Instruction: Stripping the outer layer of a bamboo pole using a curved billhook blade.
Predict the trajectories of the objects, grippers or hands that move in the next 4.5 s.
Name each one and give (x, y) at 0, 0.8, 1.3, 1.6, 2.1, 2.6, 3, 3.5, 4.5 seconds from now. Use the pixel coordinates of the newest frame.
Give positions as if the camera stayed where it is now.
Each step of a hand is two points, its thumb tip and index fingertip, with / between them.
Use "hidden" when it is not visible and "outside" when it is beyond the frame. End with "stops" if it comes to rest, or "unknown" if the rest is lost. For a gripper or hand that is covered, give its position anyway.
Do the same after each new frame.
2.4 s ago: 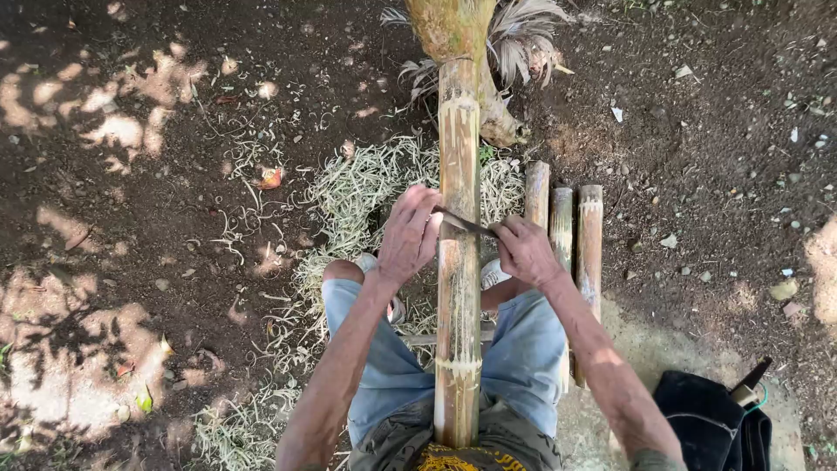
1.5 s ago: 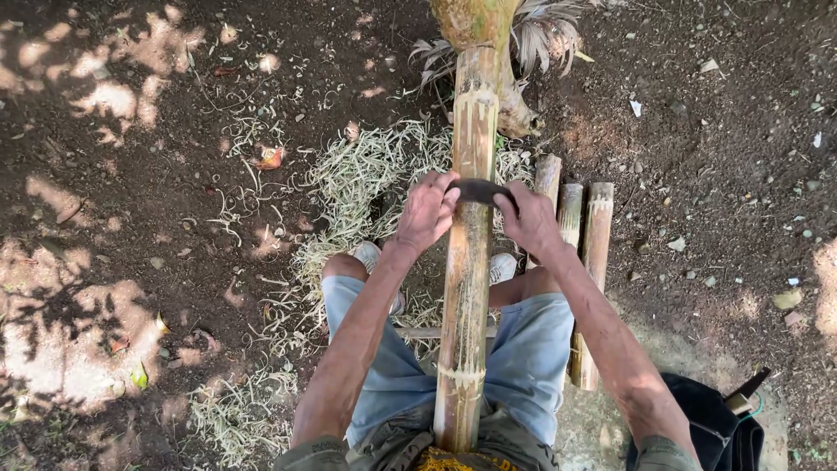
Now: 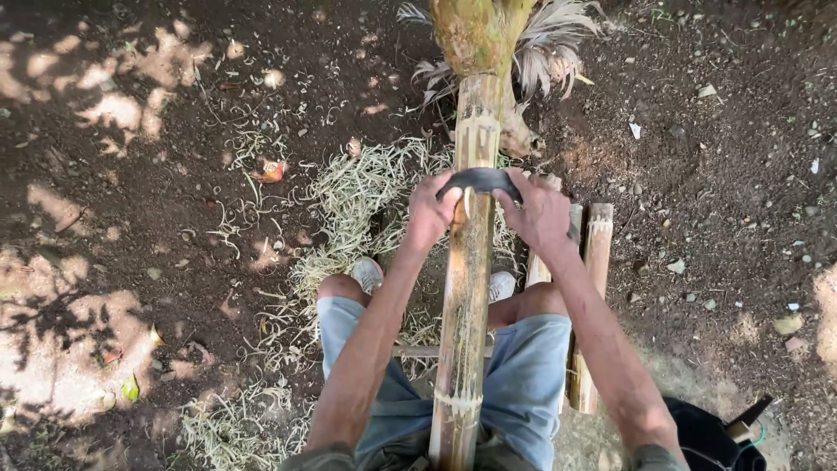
curved billhook blade: (484, 178) (481, 120) (487, 174) (490, 116) (491, 165) (490, 139) (489, 132) (493, 202) (491, 169)
left hand: (455, 188)/(457, 178) (451, 128)/(453, 111) (450, 171)/(456, 157) (446, 125)/(450, 110) (445, 173)/(452, 164) (445, 143)/(453, 135) (445, 140)/(448, 125) (442, 200)/(449, 194) (442, 178)/(447, 164)
right hand: (495, 192)/(507, 171) (496, 135)/(509, 110) (506, 186)/(515, 165) (515, 131)/(532, 124) (513, 184)/(533, 186) (510, 156)/(533, 171) (507, 151)/(526, 166) (511, 221)/(530, 233) (520, 192)/(538, 190)

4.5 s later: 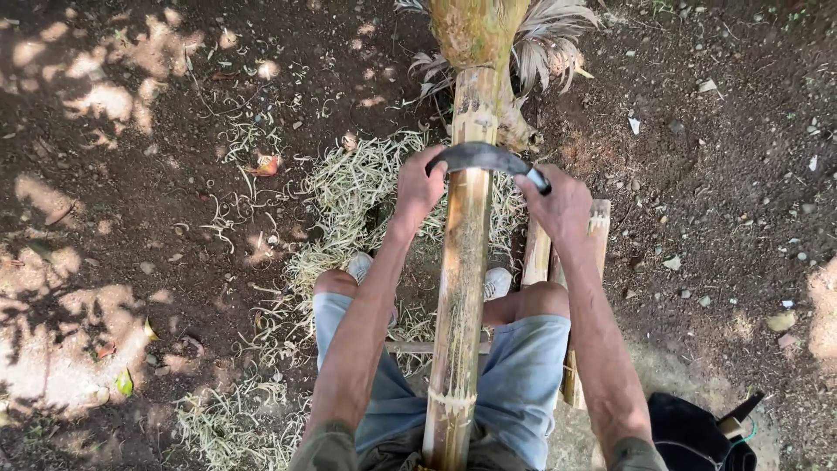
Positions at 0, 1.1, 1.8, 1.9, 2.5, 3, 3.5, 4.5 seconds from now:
curved billhook blade: (489, 157) (477, 119) (474, 128) (475, 140) (477, 144) (478, 168) (480, 132) (486, 136)
left hand: (440, 166)/(445, 152) (406, 187)/(393, 169) (435, 143)/(435, 126) (434, 153)/(436, 137) (432, 155)/(434, 141) (435, 173)/(430, 163) (433, 144)/(433, 133) (438, 146)/(437, 135)
right hand: (518, 180)/(536, 178) (512, 145)/(526, 149) (512, 159)/(520, 143) (509, 171)/(516, 158) (514, 172)/(521, 166) (513, 197)/(520, 187) (518, 160)/(526, 149) (522, 164)/(529, 151)

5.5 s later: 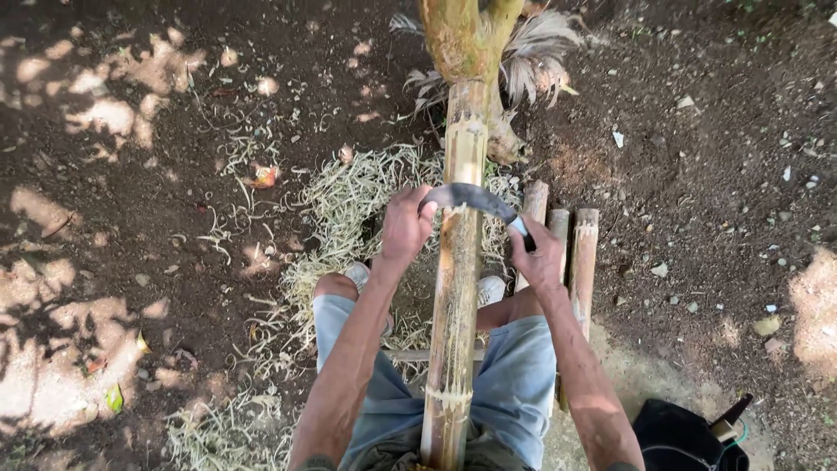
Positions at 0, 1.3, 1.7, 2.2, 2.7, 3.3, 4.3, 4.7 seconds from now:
curved billhook blade: (479, 198) (465, 88) (463, 104) (462, 112) (461, 105) (462, 99) (459, 101) (461, 108)
left hand: (433, 201)/(430, 190) (428, 104)/(413, 104) (425, 114)/(412, 110) (425, 124)/(416, 121) (421, 112)/(412, 107) (424, 113)/(412, 111) (421, 115)/(414, 110) (423, 119)/(407, 108)
right hand: (511, 229)/(518, 212) (494, 106)/(506, 92) (491, 126)/(503, 117) (493, 135)/(503, 122) (497, 129)/(507, 126) (500, 120)/(505, 112) (500, 117)/(506, 110) (497, 130)/(508, 120)

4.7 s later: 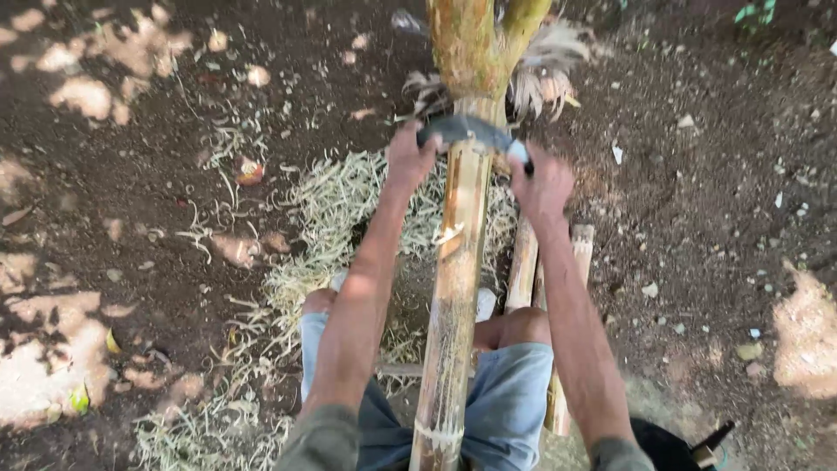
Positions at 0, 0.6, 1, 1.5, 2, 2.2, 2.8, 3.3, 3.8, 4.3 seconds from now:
curved billhook blade: (477, 130) (479, 113) (476, 121) (474, 118) (475, 170) (475, 136) (477, 127) (475, 140) (475, 107) (476, 108)
left hand: (436, 137)/(419, 123) (444, 124)/(428, 124) (443, 129)/(426, 131) (437, 136)/(425, 136) (436, 182)/(424, 181) (437, 149)/(429, 152) (442, 140)/(428, 143) (437, 154)/(428, 158) (437, 120)/(427, 121) (438, 124)/(427, 129)
right hand: (514, 156)/(526, 146) (512, 134)/(526, 133) (509, 139)/(526, 138) (505, 134)/(520, 124) (507, 187)/(523, 181) (513, 150)/(524, 154) (508, 148)/(532, 136) (512, 157)/(527, 154) (503, 125)/(524, 113) (508, 129)/(522, 120)

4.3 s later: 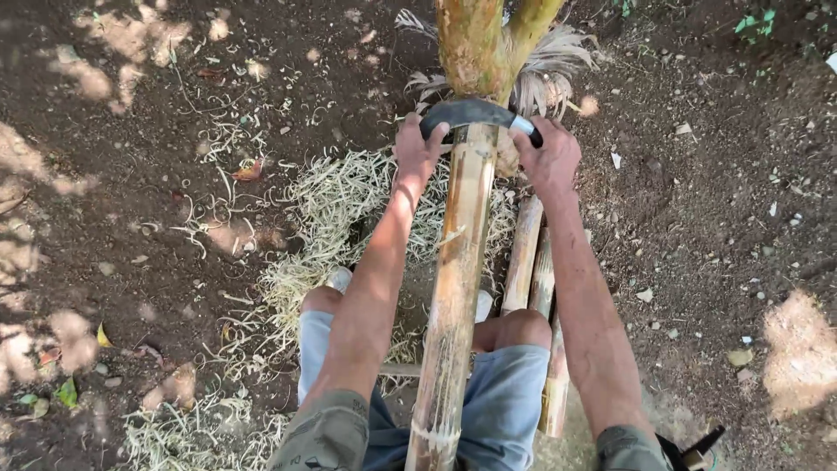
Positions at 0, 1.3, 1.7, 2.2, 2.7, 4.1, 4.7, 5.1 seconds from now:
curved billhook blade: (481, 111) (477, 175) (487, 110) (487, 118) (485, 117) (487, 105) (486, 119) (480, 137)
left hand: (443, 125)/(431, 130) (438, 185)/(417, 187) (452, 120)/(434, 114) (453, 127)/(437, 117) (445, 122)/(433, 123) (452, 114)/(431, 108) (450, 122)/(438, 116) (446, 141)/(427, 134)
right hand: (513, 133)/(527, 124) (509, 196)/(522, 188) (517, 131)/(533, 124) (514, 144)/(530, 139) (519, 143)/(528, 142) (514, 129)/(527, 118) (513, 144)/(525, 139) (507, 160)/(518, 158)

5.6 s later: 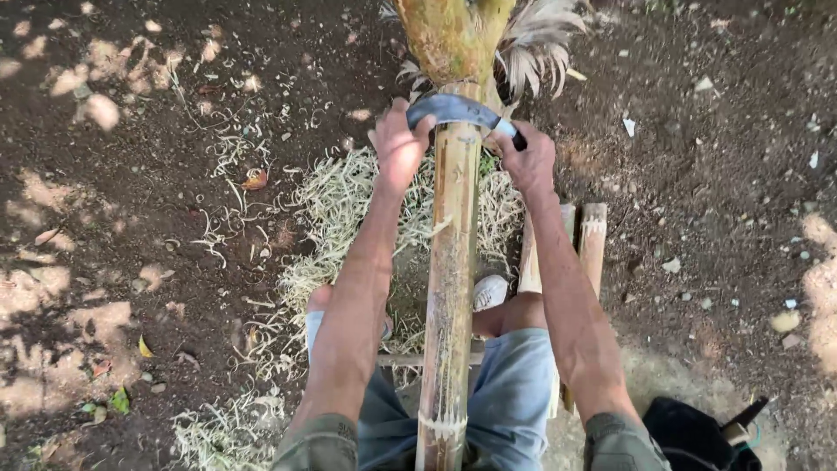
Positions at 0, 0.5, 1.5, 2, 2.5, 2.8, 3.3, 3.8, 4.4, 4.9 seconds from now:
curved billhook blade: (466, 110) (466, 129) (456, 182) (451, 181) (456, 152) (459, 123) (450, 102) (457, 124) stops
left hand: (429, 117)/(412, 115) (429, 136)/(411, 128) (481, 353)/(428, 297) (475, 363)/(462, 322) (419, 257)/(399, 233) (413, 131)/(402, 118) (414, 114)/(414, 122) (417, 132)/(411, 139) stops
right hand: (497, 135)/(508, 125) (496, 152)/(505, 151) (494, 221)/(507, 216) (488, 215)/(500, 224) (502, 185)/(515, 180) (488, 139)/(506, 130) (484, 119)/(505, 101) (496, 143)/(509, 137) (490, 149)/(507, 146) (498, 142)/(508, 136)

